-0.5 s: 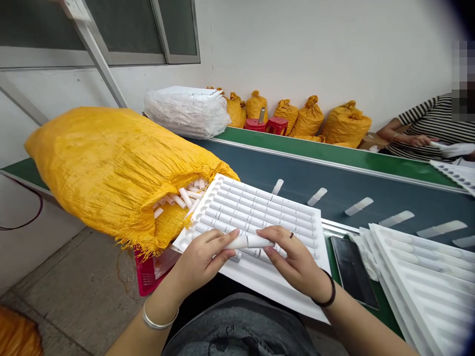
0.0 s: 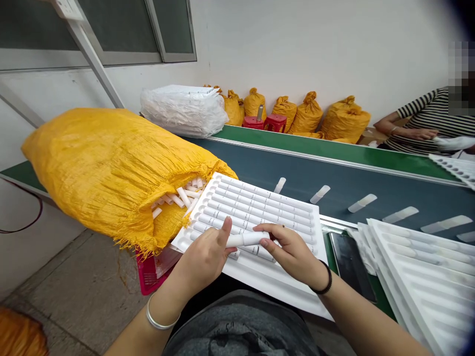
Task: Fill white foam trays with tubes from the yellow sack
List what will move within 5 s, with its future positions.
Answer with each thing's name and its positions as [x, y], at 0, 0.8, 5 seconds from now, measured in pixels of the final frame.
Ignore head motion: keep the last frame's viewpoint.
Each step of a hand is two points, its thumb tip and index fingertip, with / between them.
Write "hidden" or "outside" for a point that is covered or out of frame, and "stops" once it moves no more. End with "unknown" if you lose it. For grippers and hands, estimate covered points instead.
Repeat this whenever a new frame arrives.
white plastic tube: [233, 240] [247, 241] [378, 279]
white printed tube base: [258, 238] [262, 245] [410, 280]
left hand: [231, 247]/[229, 220] [237, 245]/[258, 229] unknown
right hand: [261, 239]/[253, 231] [262, 233]/[259, 250] [422, 289]/[395, 273]

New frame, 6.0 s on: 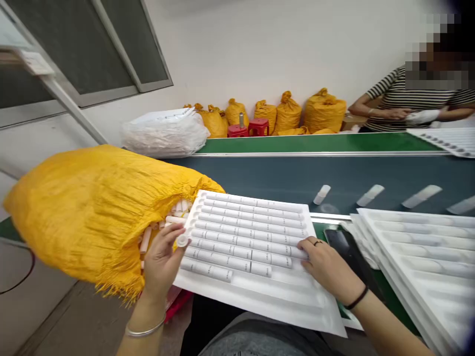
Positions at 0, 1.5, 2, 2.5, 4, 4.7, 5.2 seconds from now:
white plastic tube: [182, 239] [232, 273] [299, 182] [334, 193] stops
white printed tube base: [300, 252] [255, 270] [295, 191] [346, 206] stops
white plastic tube: hidden hidden hidden [161, 235] hidden [242, 232] [305, 189]
white printed tube base: hidden hidden hidden [287, 207] [256, 283] [260, 230] [300, 198]
left hand: [185, 239]/[182, 231] [243, 284]/[253, 263] [161, 236]/[158, 237] [164, 236]/[162, 234] [236, 270]/[246, 254] [223, 250]/[215, 222] [169, 230]/[163, 224]
right hand: [308, 255]/[299, 250] [263, 281]/[254, 269] [295, 192]/[298, 192] [297, 210]/[293, 208] [269, 267]/[261, 254] [268, 225]/[265, 218] [303, 197]/[308, 200]

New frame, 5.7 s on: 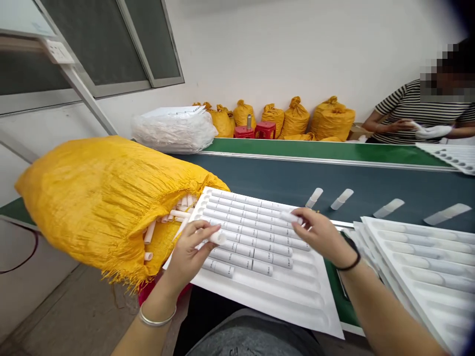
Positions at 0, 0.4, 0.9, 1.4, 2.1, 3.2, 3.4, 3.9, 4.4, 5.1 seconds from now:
white plastic tube: [217, 237] [271, 274] [266, 262] [296, 189] [346, 198] stops
white printed tube base: [292, 218] [275, 264] [283, 260] [288, 196] hidden [315, 206] stops
white printed tube base: hidden hidden hidden hidden [280, 204] hidden hidden hidden hidden [244, 263]
left hand: [214, 240]/[220, 226] [249, 269]/[256, 240] [245, 266]/[250, 253] [179, 214]/[185, 209] [205, 225]/[205, 216] [244, 253]/[246, 235] [240, 251]/[240, 234] [243, 258]/[247, 243] [248, 264]/[255, 243] [254, 274]/[245, 231]
right hand: [293, 223]/[290, 217] [278, 268]/[268, 256] [283, 266]/[277, 251] [288, 197]/[289, 195] [284, 208]/[283, 205] [287, 232]/[272, 221] [275, 248]/[271, 225] [279, 253]/[272, 241] [276, 249]/[268, 242] [266, 258]/[256, 249]

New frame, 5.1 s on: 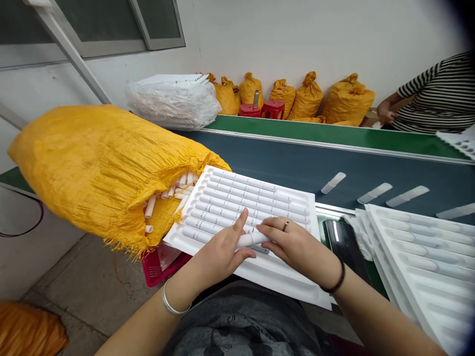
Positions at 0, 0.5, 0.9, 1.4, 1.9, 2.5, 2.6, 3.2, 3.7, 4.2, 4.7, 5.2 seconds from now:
white plastic tube: hidden [307, 170] [336, 173] stops
white printed tube base: hidden [300, 179] [327, 182] stops
white plastic tube: hidden hidden [173, 207] [257, 239] [263, 248] [244, 232] [253, 193] [308, 170] stops
white printed tube base: hidden hidden [282, 193] [284, 237] [296, 244] [262, 229] [269, 197] [302, 182] stops
white plastic tube: hidden hidden hidden hidden hidden hidden hidden [171, 202] [234, 228] [242, 240] [244, 246] [230, 244]
white printed tube base: hidden hidden hidden hidden hidden hidden hidden hidden [291, 223] [273, 240] [269, 240] [257, 242]
left hand: [252, 251]/[246, 210] [148, 223]/[150, 222] [174, 213]/[175, 205] [243, 239]/[253, 220] [241, 243]/[247, 230] [242, 247]/[242, 223] [214, 222]/[209, 202] [171, 209]/[168, 203] [231, 231]/[233, 219] [251, 244]/[242, 236] [249, 252]/[248, 239] [237, 248]/[235, 239]
right hand: [265, 237]/[256, 228] [298, 182]/[304, 182] [288, 199]/[285, 196] [275, 238]/[265, 225] [286, 241]/[276, 227] [259, 236]/[255, 226] [267, 204]/[266, 199] [300, 195]/[301, 197] [295, 225]/[291, 217] [285, 247]/[277, 234] [278, 240]/[270, 232] [265, 248]/[255, 232]

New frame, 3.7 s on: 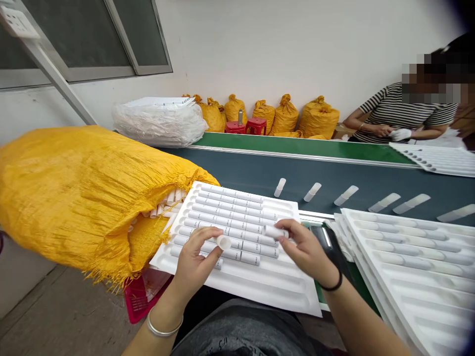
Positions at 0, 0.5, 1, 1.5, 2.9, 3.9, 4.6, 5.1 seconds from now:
white plastic tube: [221, 242] [229, 254] [232, 259] [218, 258] [290, 183] stops
white printed tube base: [275, 232] [258, 250] [255, 251] [244, 253] [285, 192] stops
white plastic tube: hidden hidden hidden hidden hidden [222, 247] [226, 241] [208, 244]
white printed tube base: hidden hidden hidden hidden hidden [240, 245] [249, 237] [228, 241]
left hand: [220, 246]/[221, 234] [239, 257]/[231, 250] [238, 265]/[237, 253] [225, 263]/[224, 253] unknown
right hand: [280, 235]/[276, 227] [271, 257]/[262, 245] [264, 250]/[256, 243] [252, 260]/[242, 244] [287, 210]/[281, 211] [260, 257]/[251, 246] [261, 242]/[255, 232] [242, 255]/[235, 243]

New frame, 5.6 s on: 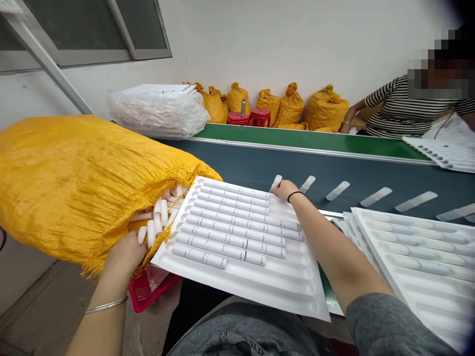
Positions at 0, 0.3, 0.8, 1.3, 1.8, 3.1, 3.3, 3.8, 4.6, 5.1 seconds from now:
white plastic tube: [278, 180] [303, 186] stops
white printed tube base: [273, 189] [296, 195] stops
white plastic tube: [142, 234] [179, 231] [205, 245] [236, 275] [249, 283] [273, 176] [288, 186] stops
white printed tube base: hidden [289, 225] [298, 228] hidden [277, 286] [268, 186] [283, 196] stops
white plastic tube: hidden hidden hidden hidden hidden hidden [157, 209] [236, 248] [238, 260] [234, 259]
white printed tube base: hidden hidden hidden hidden hidden [293, 235] [293, 235] [277, 248] [261, 254] [254, 253]
left hand: [145, 240]/[142, 241] [179, 233]/[178, 224] [217, 246]/[202, 224] [239, 259]/[230, 251] [239, 271]/[243, 262] [156, 232]/[144, 227] [161, 226]/[157, 217] [230, 258]/[236, 243] [234, 271]/[242, 251] [228, 267]/[238, 252]
right hand: [272, 189]/[278, 188] [296, 219]/[294, 221] [300, 226]/[298, 221] [276, 256]/[266, 247] [269, 242]/[262, 252] [272, 186]/[276, 186] [288, 211]/[289, 213] [287, 256]/[276, 238] [267, 255]/[256, 249] [254, 241]/[257, 259]

